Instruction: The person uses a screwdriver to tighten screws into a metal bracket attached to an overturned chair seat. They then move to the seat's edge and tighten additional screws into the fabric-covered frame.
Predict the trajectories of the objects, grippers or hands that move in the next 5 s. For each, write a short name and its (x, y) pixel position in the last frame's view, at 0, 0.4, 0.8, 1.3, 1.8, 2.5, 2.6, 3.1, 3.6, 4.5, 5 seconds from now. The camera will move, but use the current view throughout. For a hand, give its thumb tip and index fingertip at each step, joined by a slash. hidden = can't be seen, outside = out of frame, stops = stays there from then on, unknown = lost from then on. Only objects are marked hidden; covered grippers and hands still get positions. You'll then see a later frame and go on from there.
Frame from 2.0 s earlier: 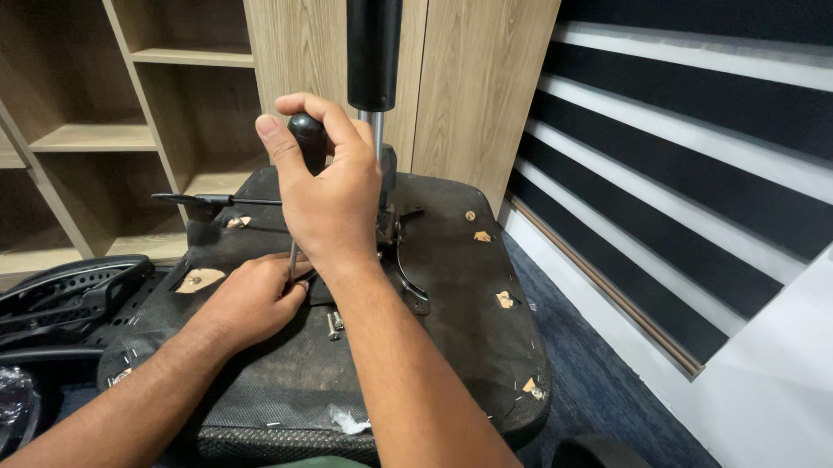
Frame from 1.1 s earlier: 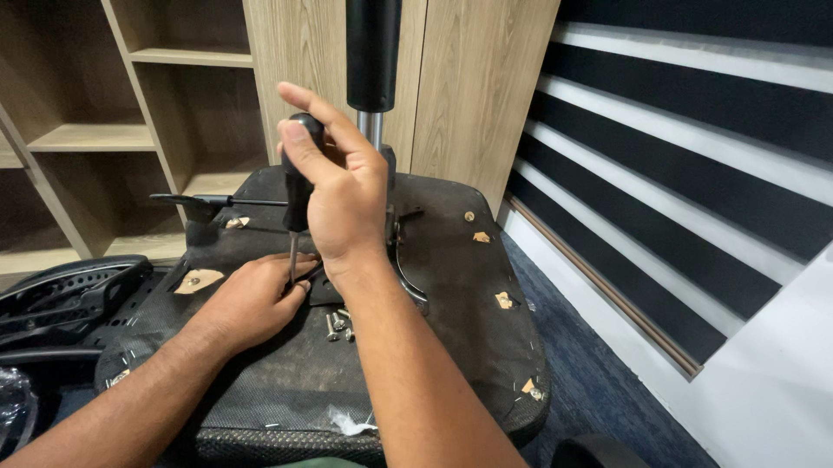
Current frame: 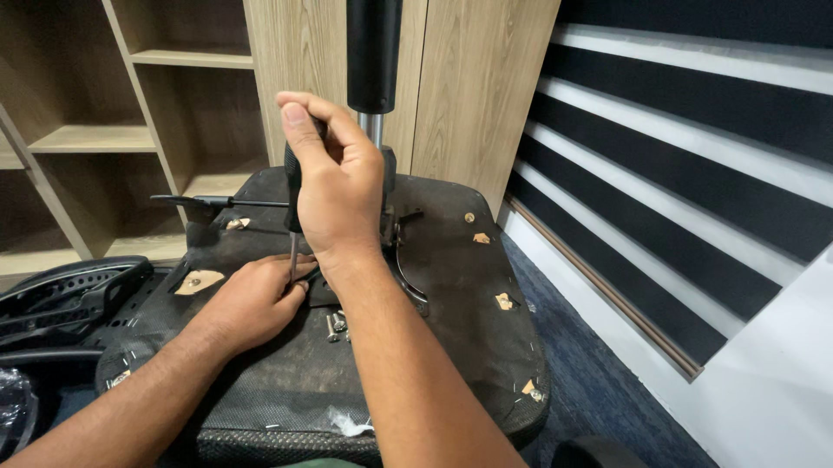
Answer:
right hand: (291, 110)/(280, 101) (318, 105)/(292, 95) (313, 104)/(294, 97) (302, 112)/(293, 95) (296, 114)/(289, 106) (306, 114)/(291, 95) (325, 113)/(298, 98) (311, 116)/(290, 97) (287, 115)/(284, 105) (326, 108)/(298, 99) (316, 104)/(289, 91)

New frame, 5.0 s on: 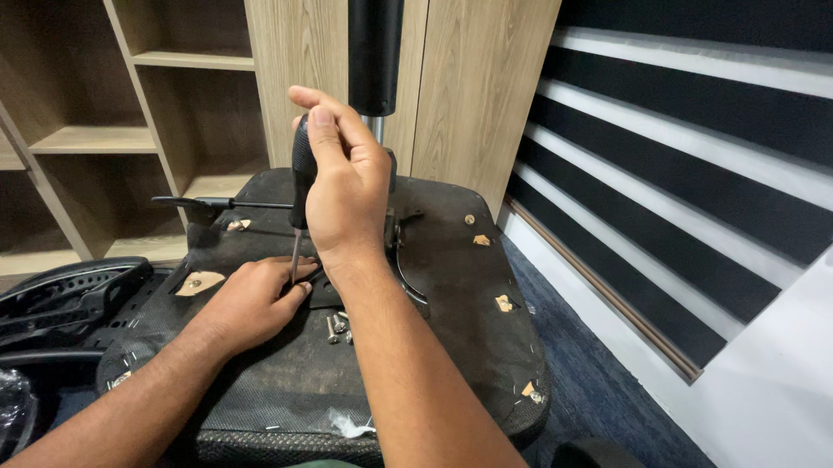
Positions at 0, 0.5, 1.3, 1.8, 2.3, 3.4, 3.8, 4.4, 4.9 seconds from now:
black-handled screwdriver: (301, 200) (294, 202) (296, 203) (297, 207) (297, 214) (326, 142) (324, 142) (334, 145) (299, 207)
right hand: (318, 106)/(291, 93) (286, 116)/(283, 96) (296, 118)/(302, 96) (294, 115)/(297, 101) (281, 112)/(293, 106) (287, 121)/(305, 94) (282, 130)/(300, 99) (287, 132)/(315, 105) (282, 139)/(280, 107)

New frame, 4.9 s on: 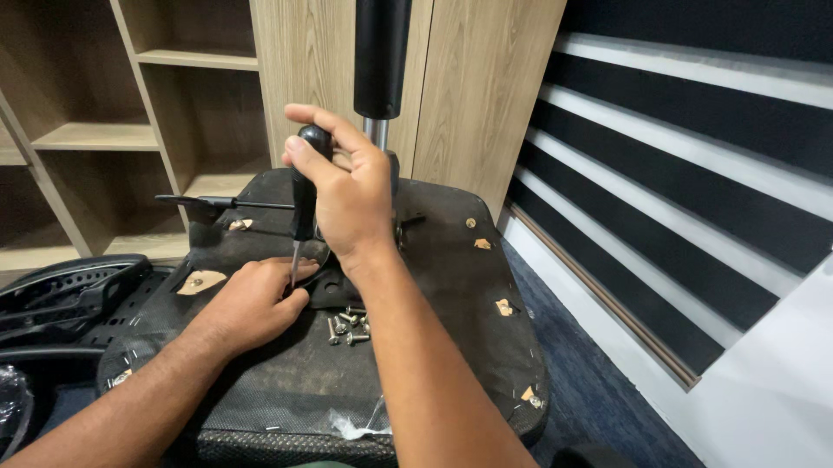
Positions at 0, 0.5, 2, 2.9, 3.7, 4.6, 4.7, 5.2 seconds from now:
black-handled screwdriver: (303, 208) (298, 215) (308, 206) (300, 197) (316, 208) (320, 211) (323, 210) (326, 208)
right hand: (287, 140)/(286, 108) (280, 146)/(301, 110) (290, 142)/(313, 101) (303, 116)/(283, 93) (313, 126)/(312, 122) (312, 139)/(318, 126) (316, 143)/(323, 121) (323, 134)/(332, 122)

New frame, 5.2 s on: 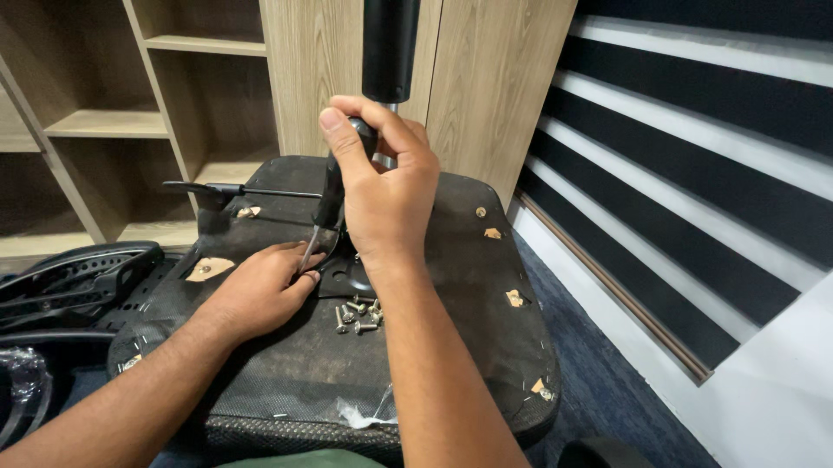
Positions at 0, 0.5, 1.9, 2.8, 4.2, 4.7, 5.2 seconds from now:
black-handled screwdriver: (332, 195) (323, 188) (318, 186) (313, 179) (312, 179) stops
right hand: (329, 118)/(338, 105) (330, 100)/(320, 87) (300, 93)/(302, 87) (323, 80)/(289, 84) (311, 80)/(288, 80) (320, 90)/(289, 80) (299, 91)/(281, 79)

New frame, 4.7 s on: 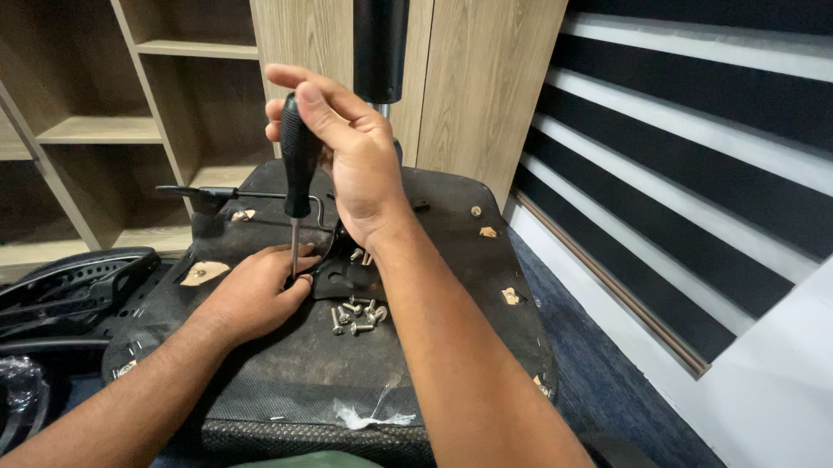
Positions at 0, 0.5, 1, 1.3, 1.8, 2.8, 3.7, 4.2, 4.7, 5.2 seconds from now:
black-handled screwdriver: (298, 182) (296, 184) (299, 184) (305, 184) (293, 184) (344, 172) (389, 176) (409, 183) (436, 182) (510, 125)
left hand: (306, 281)/(313, 262) (306, 279)/(313, 260) (307, 279)/(312, 261) (306, 280)/(314, 261) (302, 284)/(314, 261) (298, 297)/(310, 240) (377, 328)/(401, 294) (362, 335)/(363, 327) (350, 339)/(362, 305) (319, 310)/(322, 280)
right hand: (306, 90)/(275, 81) (286, 92)/(267, 80) (277, 84)/(270, 72) (319, 88)/(286, 86) (300, 97)/(272, 80) (333, 75)/(332, 57) (382, 74)/(382, 60) (404, 90)/(404, 78) (448, 95)/(444, 83) (485, 104)/(486, 97)

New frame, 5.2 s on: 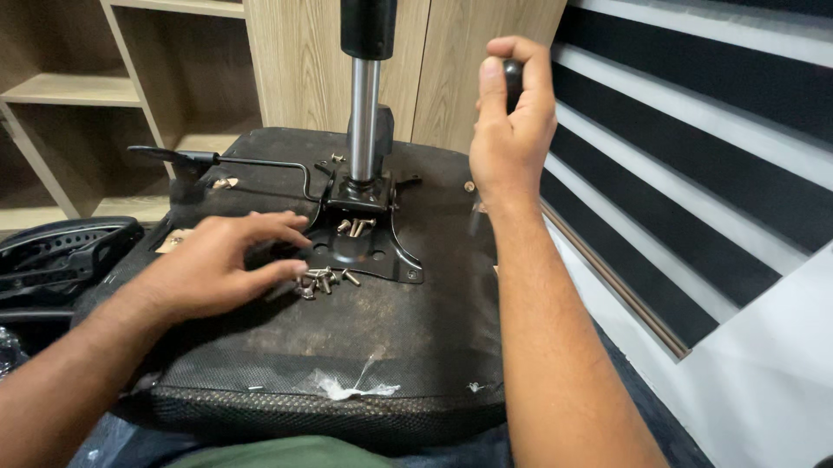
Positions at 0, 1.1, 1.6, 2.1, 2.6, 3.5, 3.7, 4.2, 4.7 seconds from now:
black-handled screwdriver: (512, 88) hidden hidden (562, 267) (552, 268) (526, 189) (525, 190) (524, 193) (511, 193)
black office chair seat with bracket and gas lift: (325, 266) (330, 275) (328, 254) (324, 247) (315, 258) (307, 272) stops
left hand: (305, 274)/(309, 245) (82, 259)/(139, 294) (163, 189)/(168, 225) (187, 190)/(166, 216) unknown
right hand: (487, 64)/(488, 57) (519, 244)/(488, 262) (534, 239)/(494, 258) (541, 251)/(505, 268) (518, 246)/(518, 260) (560, 103)/(540, 115) (570, 97)/(538, 120) (564, 95)/(534, 124) (538, 103)/(518, 111)

